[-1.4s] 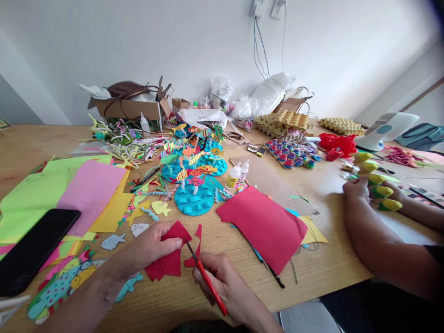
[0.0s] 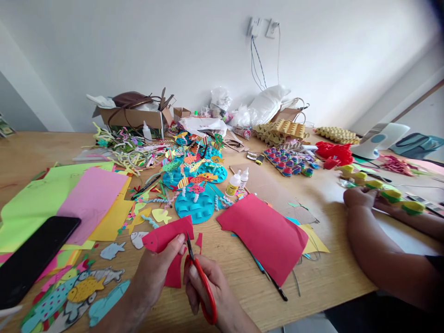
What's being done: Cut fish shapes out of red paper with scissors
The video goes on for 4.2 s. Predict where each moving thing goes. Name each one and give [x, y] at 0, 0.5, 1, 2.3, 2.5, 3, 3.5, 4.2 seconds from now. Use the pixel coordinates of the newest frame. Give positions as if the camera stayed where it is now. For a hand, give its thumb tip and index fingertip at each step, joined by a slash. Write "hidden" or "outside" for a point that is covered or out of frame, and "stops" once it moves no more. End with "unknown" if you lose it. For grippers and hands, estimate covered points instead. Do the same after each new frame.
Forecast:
red-handled scissors: [198, 271] [199, 270] [198, 272] [204, 273] [206, 274] [207, 271] [209, 269] [210, 269]
red paper fish cutout: [169, 235] [171, 233] [172, 234] [173, 238] [175, 238] [183, 240] [189, 248] [190, 249]
left hand: [182, 233]/[179, 243] [184, 233]/[178, 243] [185, 237]/[178, 249] [174, 238]/[180, 240] [182, 242]/[181, 249] [193, 237]/[198, 232] [198, 239]/[204, 238] [196, 233]/[199, 244]
right hand: [190, 264]/[189, 287] [192, 264]/[192, 287] [191, 268]/[194, 292] [194, 272]/[210, 287] [196, 274]/[214, 286] [198, 267]/[201, 288] [202, 263]/[193, 285] [203, 261]/[193, 283]

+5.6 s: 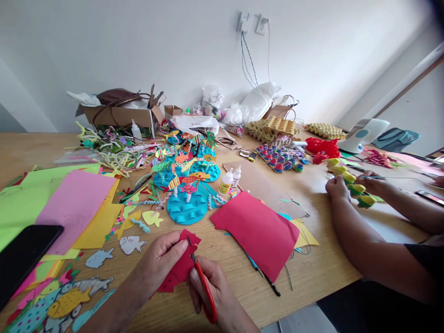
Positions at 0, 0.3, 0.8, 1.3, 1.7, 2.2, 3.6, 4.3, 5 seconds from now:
red-handled scissors: [200, 273] [202, 275] [207, 278] [210, 283] [224, 262] [229, 226] [194, 263] [197, 260] [198, 261]
red paper fish cutout: [180, 259] [182, 262] [184, 271] [182, 279] [181, 280] [189, 236] [164, 231] [169, 232] [171, 232]
left hand: [192, 241]/[191, 254] [194, 244]/[197, 250] [200, 254]/[199, 266] [199, 263]/[196, 274] [197, 267]/[184, 276] [166, 228]/[181, 227] [182, 228]/[178, 226] [186, 230]/[185, 228] [185, 231]/[185, 231]
right hand: [193, 266]/[193, 289] [195, 268]/[194, 291] [201, 272]/[199, 298] [204, 278]/[201, 303] [206, 276]/[211, 271] [208, 235]/[213, 231] [187, 258]/[187, 273] [190, 253]/[185, 271] [195, 253]/[189, 272]

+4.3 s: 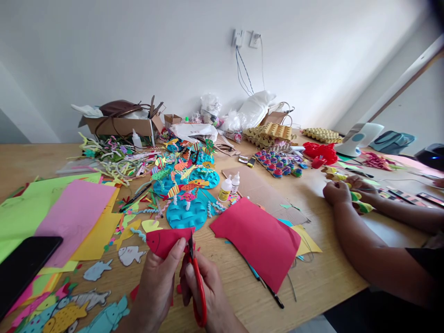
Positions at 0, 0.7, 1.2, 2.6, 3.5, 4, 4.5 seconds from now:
red-handled scissors: [196, 270] [197, 271] [198, 274] [199, 281] [199, 284] stops
left hand: [185, 239]/[184, 237] [184, 240]/[184, 240] [183, 243]/[183, 241] [181, 242]/[186, 239] [184, 248]/[191, 246] [182, 249]/[190, 246] [178, 247]/[181, 254]
right hand: [189, 263]/[184, 282] [193, 263]/[188, 283] [191, 268]/[193, 290] [188, 275]/[196, 298] [189, 276]/[192, 301] [186, 281]/[196, 305] [186, 284]/[197, 305]

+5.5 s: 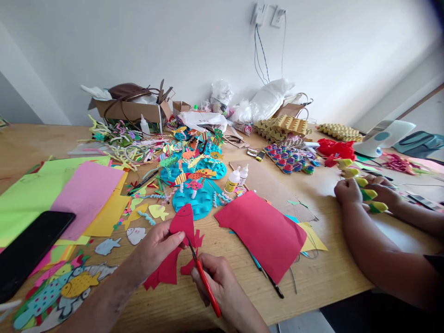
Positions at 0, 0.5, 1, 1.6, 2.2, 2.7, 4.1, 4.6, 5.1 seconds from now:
red-handled scissors: [201, 270] [201, 270] [202, 268] [205, 262] [201, 264] stops
red paper fish cutout: [183, 227] [184, 228] [183, 227] [181, 235] [181, 236] [184, 237] [181, 238] stops
left hand: [187, 233]/[190, 238] [187, 237]/[188, 245] [190, 227]/[191, 225] [192, 237]/[190, 232] [190, 232]/[187, 236] [192, 234]/[188, 243] stops
right hand: [190, 268]/[198, 286] [191, 269]/[201, 287] [189, 265]/[197, 286] [198, 257]/[192, 280] [193, 260]/[190, 282] [195, 259]/[191, 281] [194, 261]/[193, 285] stops

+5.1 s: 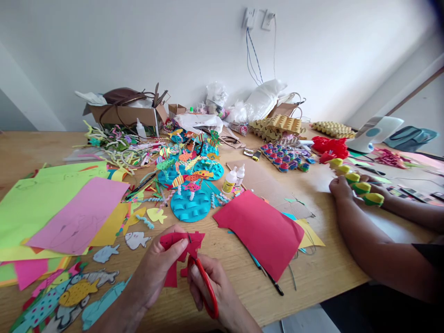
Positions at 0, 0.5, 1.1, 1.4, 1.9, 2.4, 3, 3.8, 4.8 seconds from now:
red-handled scissors: [200, 267] [201, 270] [202, 272] [203, 273] [208, 274] [204, 244] [210, 230] [194, 266] [197, 263]
red paper fish cutout: [180, 242] [180, 244] [180, 246] [179, 246] [177, 246] [180, 252] [185, 247] [171, 231] [176, 230]
left hand: [191, 239]/[188, 244] [190, 241]/[185, 248] [191, 244]/[186, 250] [192, 248]/[184, 255] [189, 248]/[182, 253] unknown
right hand: [193, 263]/[194, 288] [194, 266]/[199, 292] [193, 267]/[196, 290] [193, 269]/[196, 293] [200, 268]/[202, 291] [191, 259]/[196, 250] [187, 240]/[199, 235] [184, 258]/[188, 278] [190, 258]/[190, 278]

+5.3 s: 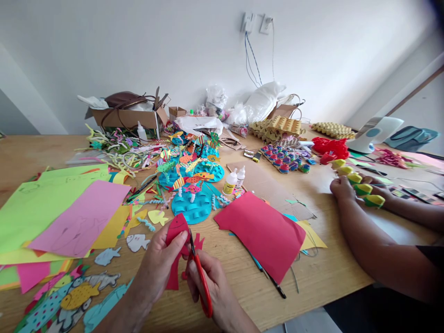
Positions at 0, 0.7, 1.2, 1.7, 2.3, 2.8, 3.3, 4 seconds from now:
left hand: [189, 232]/[186, 233] [186, 235]/[187, 235] [188, 237]/[188, 240] [189, 238]/[189, 241] [185, 237]/[186, 240] [187, 238]/[189, 243] [188, 238]/[189, 241] [185, 237]/[188, 231]

